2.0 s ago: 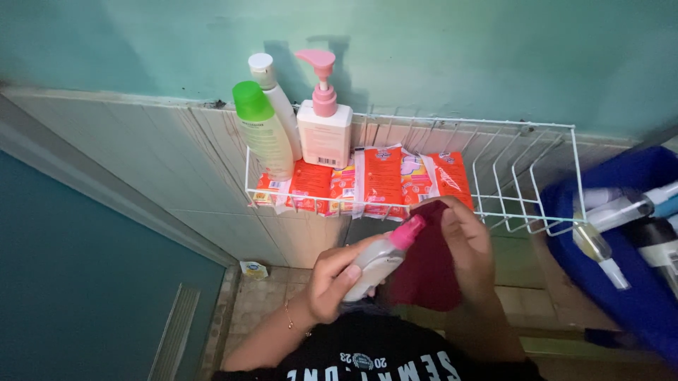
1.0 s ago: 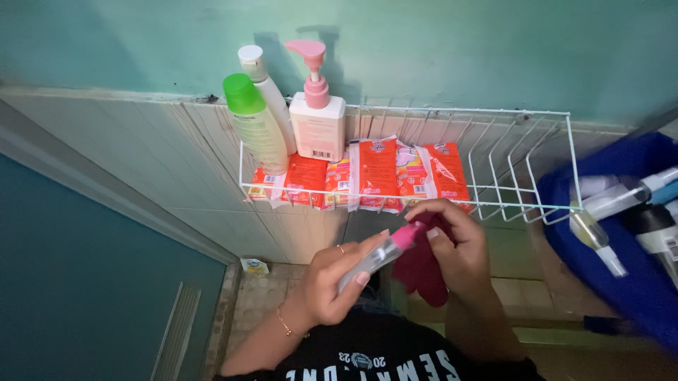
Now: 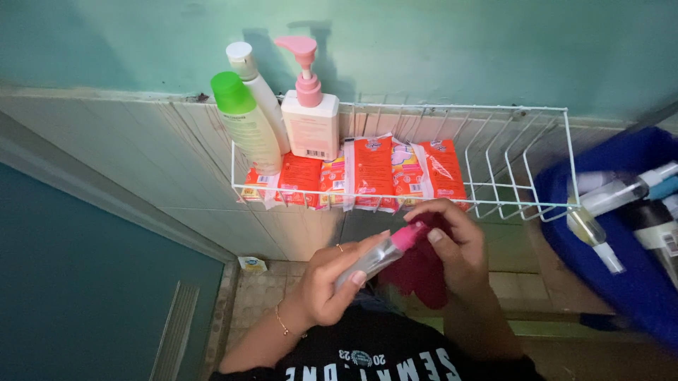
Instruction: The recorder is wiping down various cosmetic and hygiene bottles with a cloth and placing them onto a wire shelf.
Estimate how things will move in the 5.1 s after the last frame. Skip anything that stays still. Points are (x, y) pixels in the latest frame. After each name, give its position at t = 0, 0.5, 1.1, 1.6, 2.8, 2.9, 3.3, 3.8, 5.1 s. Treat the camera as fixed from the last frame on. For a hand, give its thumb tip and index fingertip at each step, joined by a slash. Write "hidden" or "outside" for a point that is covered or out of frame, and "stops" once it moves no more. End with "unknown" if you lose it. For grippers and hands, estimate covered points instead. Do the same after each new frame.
clear spray bottle with pink nozzle: (377, 258) (379, 260) (377, 260) (377, 257) (369, 270) (371, 266) (395, 251) (437, 249) (473, 270)
maroon cloth: (420, 265) (419, 264) (415, 265) (420, 264) (419, 261) (422, 258) (442, 244) (476, 247) (509, 263)
left hand: (362, 273)/(379, 235) (368, 277)/(381, 232) (365, 275)/(378, 231) (360, 272)/(379, 235) (353, 275)/(375, 248) (355, 271)/(377, 245) (380, 252)/(401, 232) (418, 254)/(440, 229) (460, 272)/(479, 249)
right hand: (431, 235)/(416, 217) (433, 234)/(415, 217) (428, 237)/(410, 218) (446, 227)/(410, 216) (420, 239)/(415, 222) (421, 239)/(419, 220) (448, 221)/(441, 205) (488, 224)/(476, 210) (514, 244)/(512, 226)

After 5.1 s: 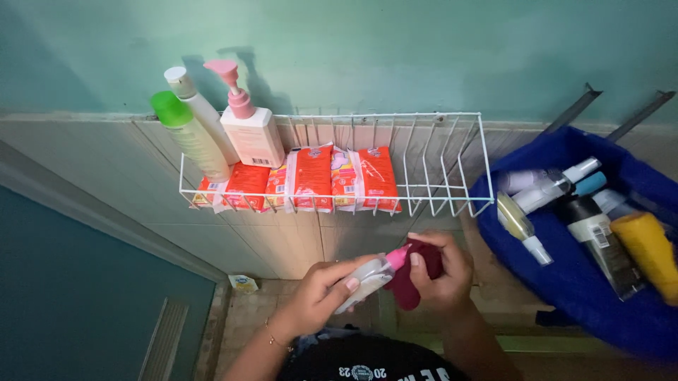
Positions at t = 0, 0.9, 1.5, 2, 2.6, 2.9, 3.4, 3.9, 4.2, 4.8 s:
clear spray bottle with pink nozzle: (370, 278) (363, 278) (368, 282) (371, 278) (382, 274) (389, 270) (397, 272) (399, 278) (394, 281) (389, 281)
maroon cloth: (411, 272) (400, 265) (406, 269) (407, 268) (411, 269) (419, 267) (428, 272) (427, 278) (420, 282) (414, 284)
left hand: (355, 281)/(379, 259) (349, 282)/(370, 257) (351, 288)/(374, 261) (353, 284)/(376, 259) (363, 276)/(386, 254) (370, 267)/(396, 252) (379, 273)/(400, 253) (384, 280)/(403, 259) (376, 282)/(397, 261) (371, 286)/(388, 260)
right hand: (415, 255)/(415, 238) (405, 247)/(404, 231) (409, 249)/(413, 237) (414, 250)/(416, 234) (425, 255)/(413, 233) (435, 250)/(409, 235) (440, 250)/(421, 234) (438, 256)/(425, 235) (425, 265)/(411, 244) (417, 267)/(414, 243)

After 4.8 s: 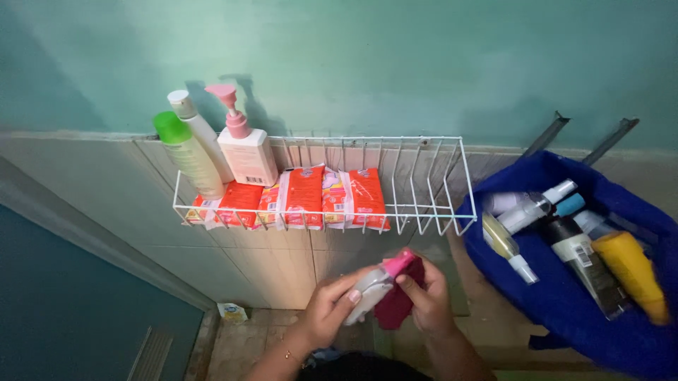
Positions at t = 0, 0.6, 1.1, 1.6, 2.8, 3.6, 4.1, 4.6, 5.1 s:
clear spray bottle with pink nozzle: (374, 288) (369, 295) (360, 292) (366, 296) (361, 301) (363, 298) (366, 298) (369, 305) (365, 300)
maroon cloth: (399, 293) (402, 286) (397, 280) (399, 282) (401, 284) (405, 282) (408, 280) (412, 291) (401, 298)
left hand: (356, 292)/(374, 269) (353, 294)/(375, 276) (347, 289)/(367, 273) (349, 299)/(365, 284) (343, 297)/(366, 287) (344, 292)/(367, 286) (349, 292)/(370, 283) (352, 295)/(377, 294) (347, 294)/(371, 284)
right hand: (402, 276)/(399, 254) (397, 286)/(416, 240) (383, 282)/(401, 235) (387, 291)/(402, 241) (388, 292)/(408, 237) (392, 289)/(412, 241) (396, 284)/(418, 241) (408, 295)/(401, 240) (393, 290)/(397, 265)

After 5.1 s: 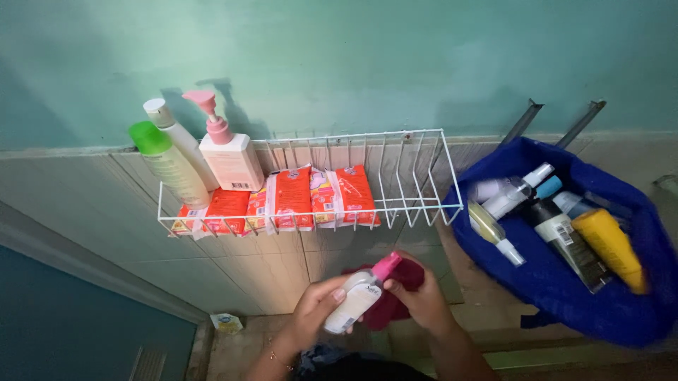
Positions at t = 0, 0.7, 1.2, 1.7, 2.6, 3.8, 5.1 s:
clear spray bottle with pink nozzle: (359, 295) (348, 299) (324, 291) (297, 287) (271, 272) (253, 275) (265, 293)
maroon cloth: (395, 291) (383, 285) (358, 269) (329, 266) (313, 261) (290, 261) (266, 279)
left hand: (341, 290)/(365, 279) (330, 297)/(351, 285) (309, 291)/(327, 281) (285, 289)/(299, 278) (271, 296)/(270, 252) (237, 288)/(254, 262) (240, 297)/(268, 291)
right hand: (386, 284)/(389, 258) (372, 288)/(368, 266) (343, 280)/(345, 252) (314, 280)/(318, 253) (297, 263)/(306, 242) (277, 262)/(290, 233) (258, 281)/(251, 256)

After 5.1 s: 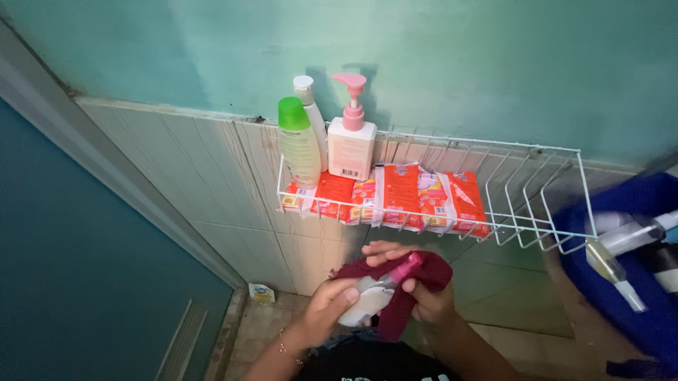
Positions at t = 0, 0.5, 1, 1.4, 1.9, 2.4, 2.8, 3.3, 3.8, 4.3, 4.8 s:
clear spray bottle with pink nozzle: (376, 294) (376, 282) (381, 273) (380, 281) (379, 281) (372, 276) (370, 281) (372, 280) (371, 279) (373, 283) (369, 279)
maroon cloth: (410, 286) (407, 277) (415, 268) (413, 276) (413, 278) (412, 274) (406, 277) (406, 276) (411, 273) (423, 266) (418, 265)
left hand: (354, 294)/(375, 292) (359, 292)/(372, 275) (369, 296)/(373, 268) (366, 301)/(372, 287) (364, 301)/(373, 288) (358, 298)/(366, 272) (356, 300)/(365, 277) (357, 299)/(366, 279) (355, 299)/(363, 274) (358, 301)/(366, 277) (353, 296)/(362, 273)
right hand: (406, 287)/(389, 258) (402, 275)/(390, 243) (419, 260)/(414, 234) (417, 274)/(395, 247) (416, 277)/(396, 242) (402, 264)/(408, 256) (401, 270)/(401, 236) (403, 272)/(401, 237) (403, 264)/(416, 243) (418, 258)/(430, 243) (409, 254)/(409, 233)

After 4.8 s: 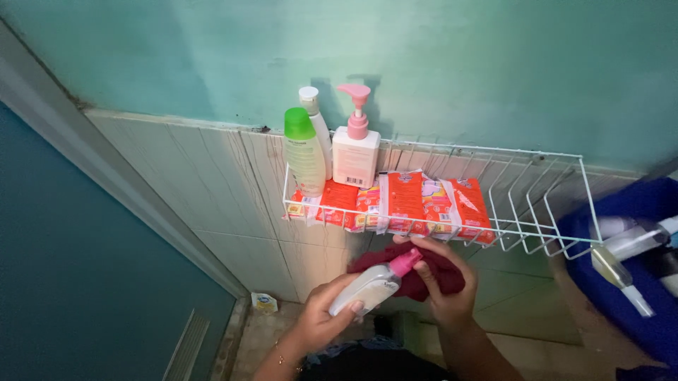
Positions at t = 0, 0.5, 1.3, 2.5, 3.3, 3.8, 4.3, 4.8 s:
clear spray bottle with pink nozzle: (374, 286) (374, 288) (369, 288) (345, 278) (390, 261) (427, 260) (434, 272) (440, 275)
maroon cloth: (424, 272) (431, 277) (426, 274) (390, 283) (459, 263) (437, 299) (448, 313) (452, 322)
left hand: (359, 303)/(367, 280) (360, 306)/(367, 281) (355, 305)/(364, 281) (326, 293)/(342, 267) (383, 280)/(385, 253) (404, 290)/(409, 256) (415, 310)/(412, 273) (419, 312)/(418, 272)
right hand: (414, 261)/(414, 240) (412, 267)/(422, 263) (410, 266)/(426, 262) (382, 292)/(385, 268) (454, 271)/(491, 244) (442, 310)/(439, 293) (446, 321)/(451, 307) (451, 329)/(456, 314)

